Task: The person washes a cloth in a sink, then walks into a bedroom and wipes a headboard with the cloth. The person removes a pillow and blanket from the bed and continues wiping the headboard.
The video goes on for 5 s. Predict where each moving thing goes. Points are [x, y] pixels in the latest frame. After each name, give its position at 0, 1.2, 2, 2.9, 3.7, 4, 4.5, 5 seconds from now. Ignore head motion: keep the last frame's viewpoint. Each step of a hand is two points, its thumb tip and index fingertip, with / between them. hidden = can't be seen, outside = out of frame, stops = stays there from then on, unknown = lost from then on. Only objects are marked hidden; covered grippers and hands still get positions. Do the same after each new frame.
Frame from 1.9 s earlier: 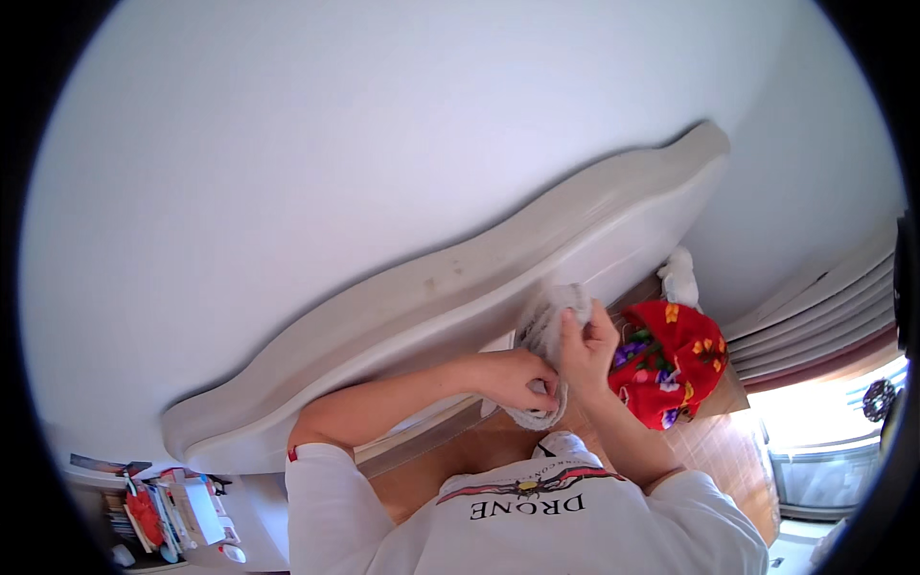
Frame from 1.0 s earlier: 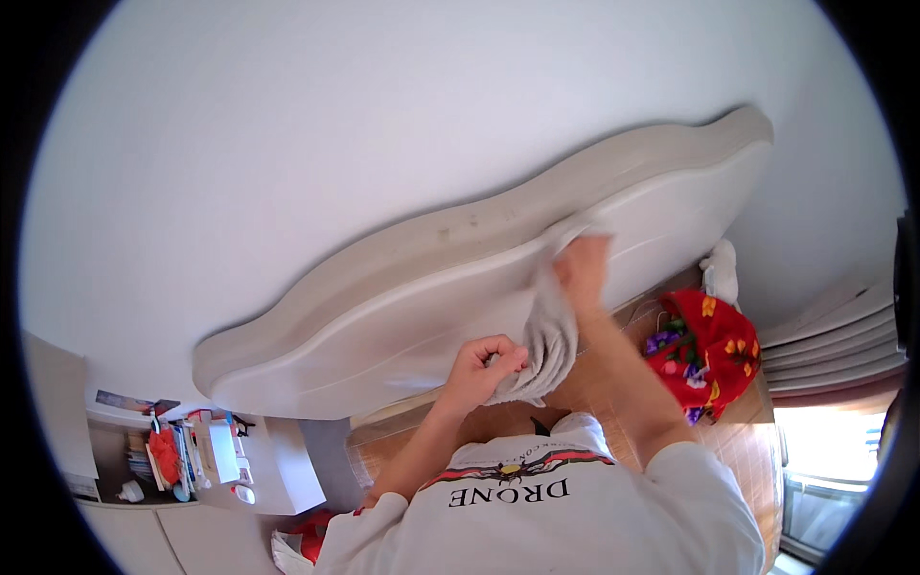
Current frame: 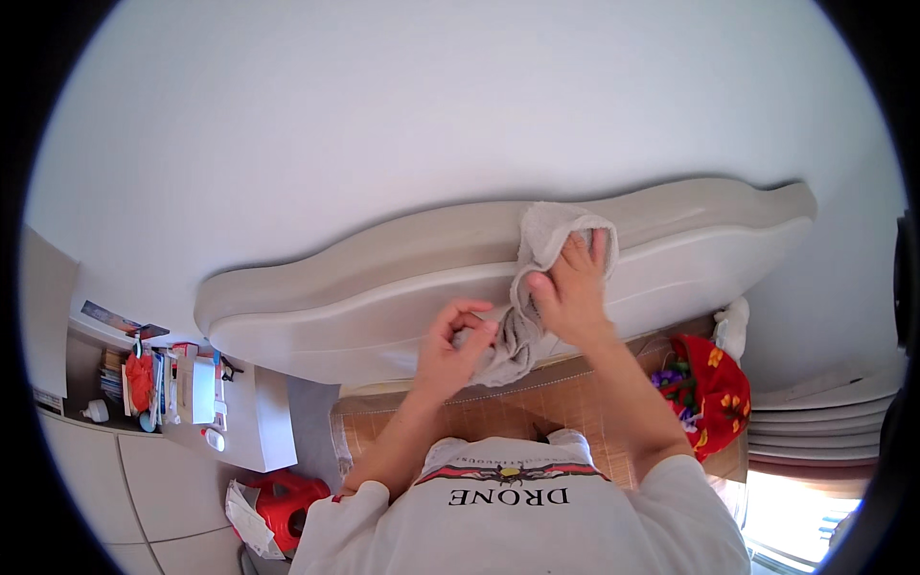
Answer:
light gray cloth: [535, 273] [562, 253] [585, 266] [574, 280] [532, 263] [550, 264] [543, 239] [536, 241]
left hand: [492, 323]/[493, 316] [555, 321]/[545, 310] [582, 325]/[570, 318] [582, 334]/[569, 327] [561, 324]/[546, 324] [583, 312]/[569, 310] [590, 287]/[591, 264] [581, 299]/[573, 281]
right hand: [533, 273]/[538, 248] [556, 257]/[564, 222] [572, 245]/[576, 221] [565, 246]/[565, 224] [531, 236]/[533, 217] [537, 232]/[546, 220] [533, 229]/[552, 227] [524, 238]/[542, 236]

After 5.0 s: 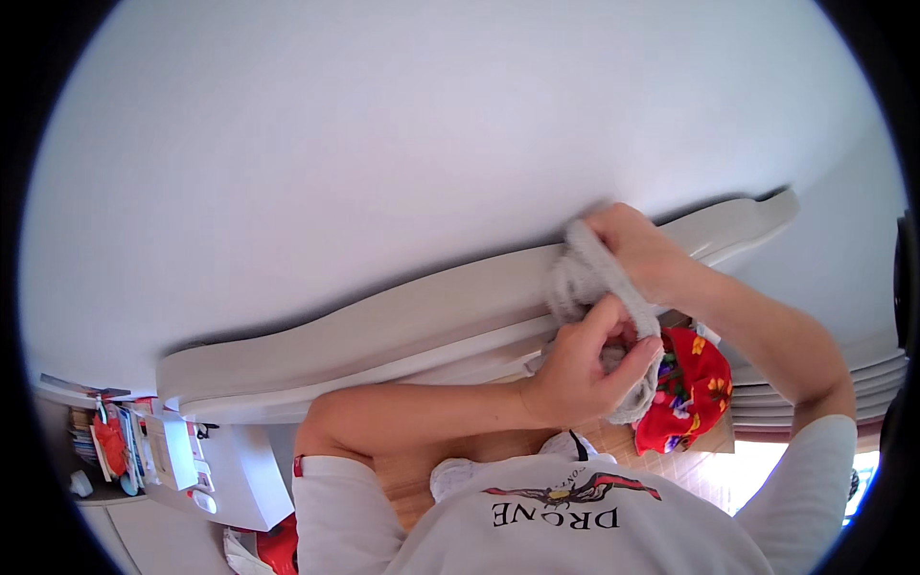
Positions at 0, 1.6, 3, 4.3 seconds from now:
light gray cloth: [589, 285] [615, 297] [601, 293] [597, 296]
left hand: [651, 350]/[642, 331] [636, 376]/[631, 365] [635, 370]/[632, 359] [631, 372]/[628, 356]
right hand: [571, 280]/[586, 273] [618, 279]/[618, 269] [603, 278]/[604, 273] [618, 276]/[608, 275]

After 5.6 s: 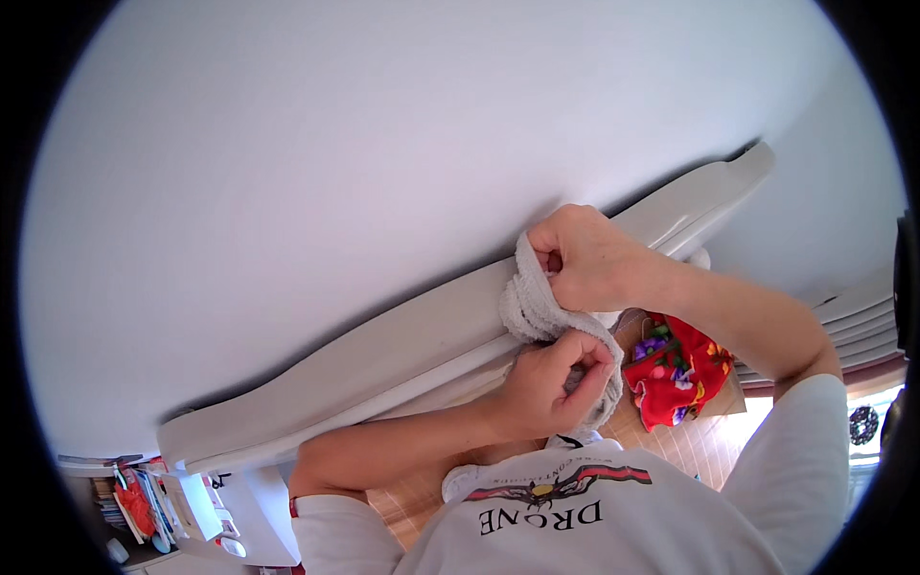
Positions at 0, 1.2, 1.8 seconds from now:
light gray cloth: [538, 306] [367, 476] [477, 453]
left hand: [607, 369]/[599, 358] [298, 529]/[306, 519] [463, 440]/[454, 416]
right hand: [557, 285]/[556, 270] [346, 455]/[312, 414] [475, 499]/[443, 452]

